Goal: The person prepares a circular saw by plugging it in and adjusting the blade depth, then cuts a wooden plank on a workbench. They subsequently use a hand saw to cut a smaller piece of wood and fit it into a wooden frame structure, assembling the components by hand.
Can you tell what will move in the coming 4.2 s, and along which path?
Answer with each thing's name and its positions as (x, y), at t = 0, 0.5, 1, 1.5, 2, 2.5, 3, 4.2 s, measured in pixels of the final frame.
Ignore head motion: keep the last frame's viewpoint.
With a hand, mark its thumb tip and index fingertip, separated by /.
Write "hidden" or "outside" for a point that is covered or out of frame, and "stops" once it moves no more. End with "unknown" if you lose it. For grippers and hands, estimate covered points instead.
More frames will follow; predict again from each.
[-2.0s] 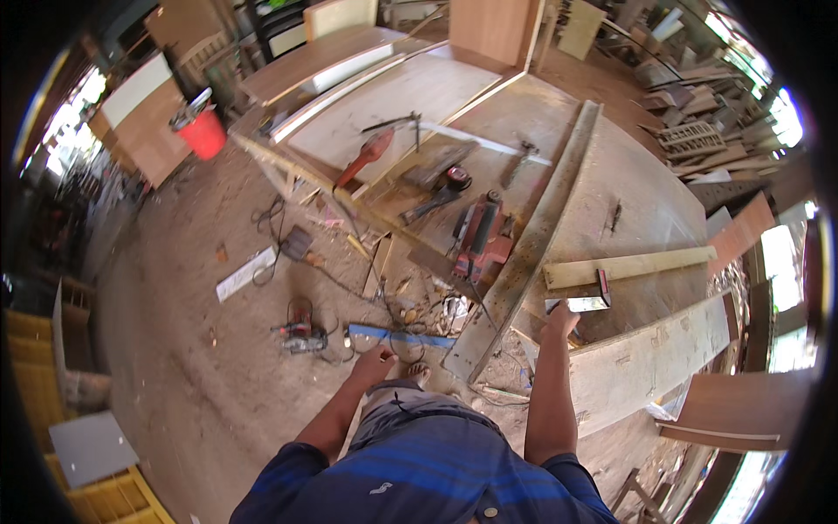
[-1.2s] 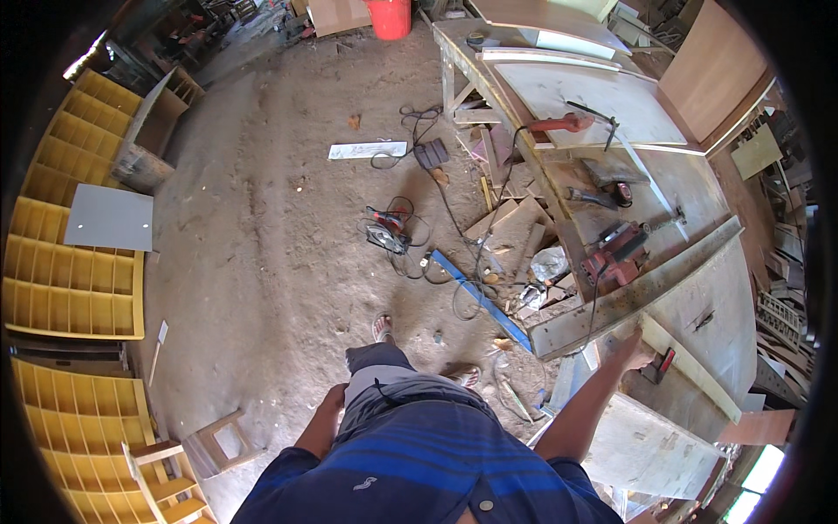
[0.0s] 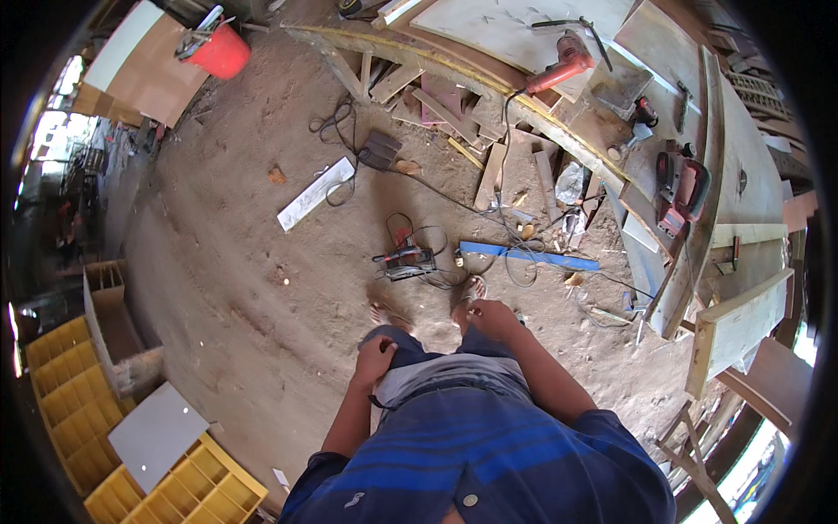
black power cord with plug: (439, 266) (439, 266) (439, 266) (439, 266) (398, 280) (395, 297) (486, 310) (505, 327)
left hand: (396, 346)/(391, 341) (354, 322)/(354, 315) (337, 313)/(335, 307) (352, 309)/(350, 306) (342, 308)/(340, 305) (353, 313)/(351, 310) (366, 323)/(364, 318) (388, 333)/(384, 324)
right hand: (469, 318)/(470, 311) (423, 360)/(432, 356) (380, 373)/(383, 377) (421, 284)/(426, 274) (373, 284)/(377, 279) (390, 289)/(395, 292) (498, 319)/(493, 320) (517, 346)/(519, 341)

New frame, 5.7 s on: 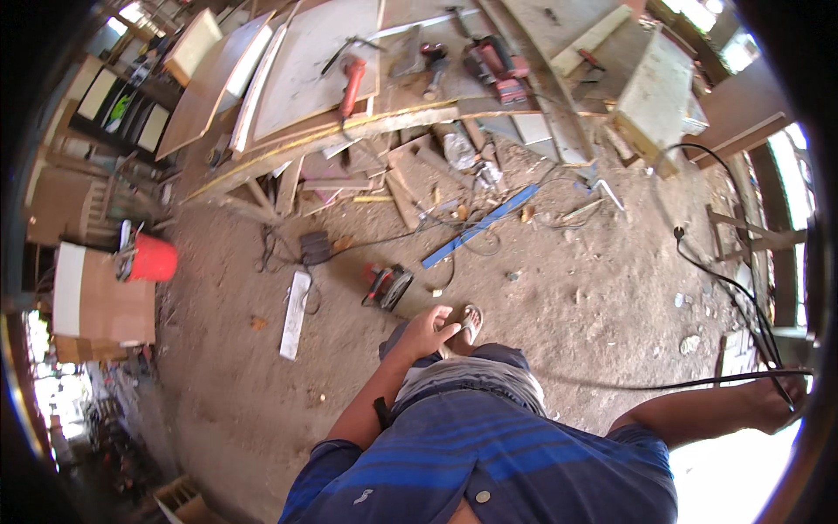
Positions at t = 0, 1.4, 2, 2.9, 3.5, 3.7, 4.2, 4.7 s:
black power cord with plug: (733, 376) (683, 406) (661, 384) (588, 334) (605, 312) (629, 320) (693, 256) (680, 232)
left hand: (456, 328)/(448, 311) (659, 398)/(648, 388) (427, 229)/(410, 224) (437, 291)/(435, 289) (452, 216)/(445, 219) (539, 227)/(527, 228) (645, 259)/(635, 253) (646, 233)/(637, 226)

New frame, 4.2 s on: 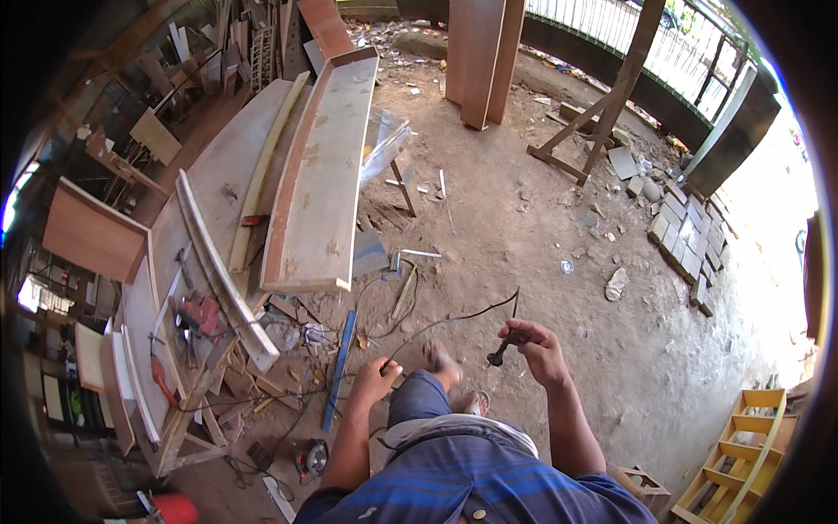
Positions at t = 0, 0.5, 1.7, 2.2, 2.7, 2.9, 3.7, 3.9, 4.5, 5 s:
black power cord with plug: (452, 318) (471, 274) (463, 295) (469, 252) (435, 312) (424, 321) (339, 400) (362, 388) (342, 446) (342, 446)
cream and black extension socket: hidden hidden (388, 295) (416, 333) (407, 357) (406, 369) (344, 362) (374, 333) stops
left hand: (400, 369)/(392, 368) (437, 295)/(429, 293) (406, 266)/(396, 267) (418, 281)/(411, 286) (407, 315)/(392, 317) (399, 344)/(383, 347) (332, 433)/(315, 431) (380, 472)/(372, 475) (365, 513)/(374, 515) (343, 514)/(339, 519)
right hand: (520, 347)/(509, 321) (500, 263)/(503, 259) (467, 282)/(471, 289) (450, 281)/(450, 291) (425, 306)/(430, 319) (414, 335)/(422, 346) (331, 386)/(341, 380) (354, 361)/(358, 358) (326, 391)/(329, 390) (305, 478)/(310, 478)

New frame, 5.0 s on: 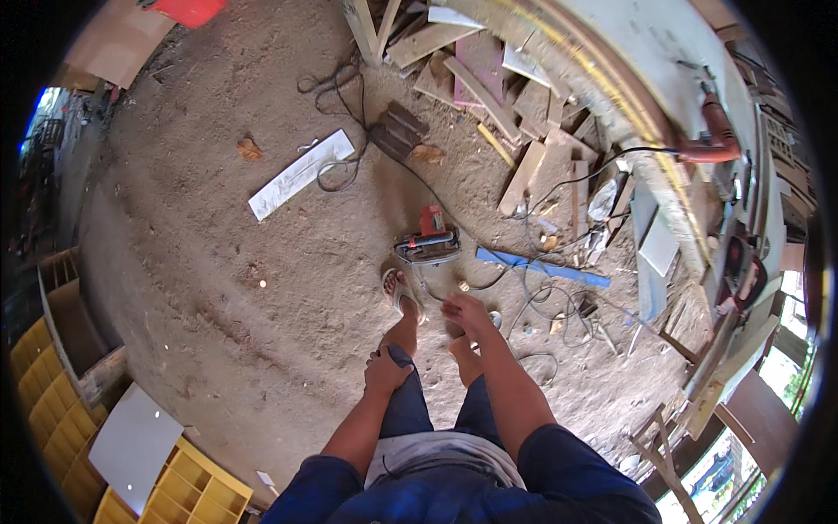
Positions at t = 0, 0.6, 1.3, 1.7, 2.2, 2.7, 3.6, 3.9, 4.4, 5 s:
red and grey circular saw: (429, 241) (431, 245) (564, 401) (669, 436) (714, 438) (722, 417) (720, 410) stops
left hand: (411, 369)/(380, 345) (395, 369)/(374, 350) (441, 330)/(434, 320) (627, 445)/(624, 418) (688, 452)/(695, 423) (702, 420)/(702, 401) (704, 409)/(701, 394) (701, 406)/(698, 391) (700, 420)/(701, 396) (700, 417)/(700, 396)
right hand: (451, 294)/(448, 297) (441, 238)/(442, 240) (549, 431)/(556, 408) (651, 486)/(664, 464) (703, 464)/(712, 447) (728, 432)/(729, 421) (722, 430)/(710, 436) (718, 430)/(709, 431) (714, 425)/(695, 427) (719, 427)/(714, 414)

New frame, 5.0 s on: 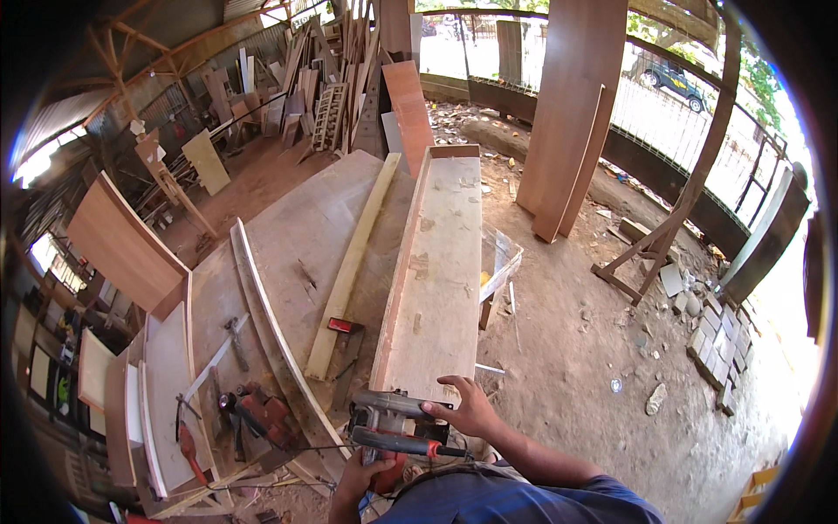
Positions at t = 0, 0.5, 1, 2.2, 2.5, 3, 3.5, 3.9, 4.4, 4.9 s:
red and grey circular saw: (395, 427) (397, 428) (392, 435) (402, 438) (402, 437) (399, 439) (398, 443) (397, 444) (398, 446) (404, 439)
left hand: (392, 463)/(386, 445) (385, 466)/(381, 450) (380, 474)/(372, 453) (406, 478)/(384, 455) (404, 478)/(387, 459) (401, 482)/(381, 459) (390, 484)/(377, 469) (374, 470)/(369, 466) (374, 475)/(369, 469) (401, 486)/(381, 464)
right hand: (426, 409)/(447, 381) (449, 413)/(462, 391) (432, 418)/(451, 401) (449, 422)/(451, 410) (439, 426)/(446, 418) (438, 425)/(448, 419) (459, 414)/(458, 440) (454, 414)/(459, 437) (459, 424)/(460, 423) (458, 430)/(461, 412)

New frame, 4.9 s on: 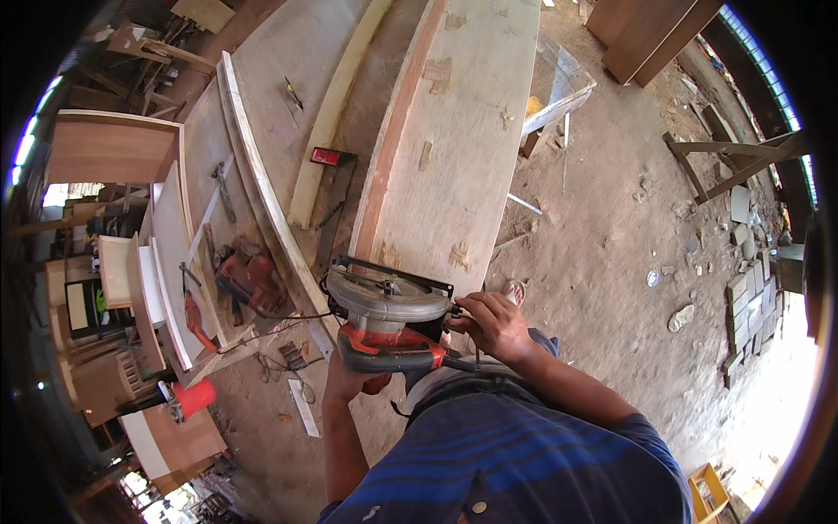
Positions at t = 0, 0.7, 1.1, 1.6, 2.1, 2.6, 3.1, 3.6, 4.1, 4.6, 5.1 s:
red and grey circular saw: (390, 317) (386, 306) (396, 324) (480, 418) (461, 440) (418, 376) (415, 353) (416, 351) (417, 347) stops
left hand: (384, 369)/(367, 337) (390, 353)/(375, 323) (388, 367)/(383, 324) (441, 423)/(459, 374) (511, 449)/(519, 412) (479, 334)/(466, 290) (473, 293)/(466, 276) (477, 290)/(462, 274) (474, 284)/(461, 269) (475, 283)/(463, 269) (475, 275)/(462, 262)
right hand: (455, 323)/(463, 301) (445, 321)/(464, 300) (384, 403)/(387, 362) (446, 452)/(467, 425) (435, 457)/(451, 429) (363, 400)/(394, 379) (341, 388)/(366, 356) (347, 388)/(369, 360) stops

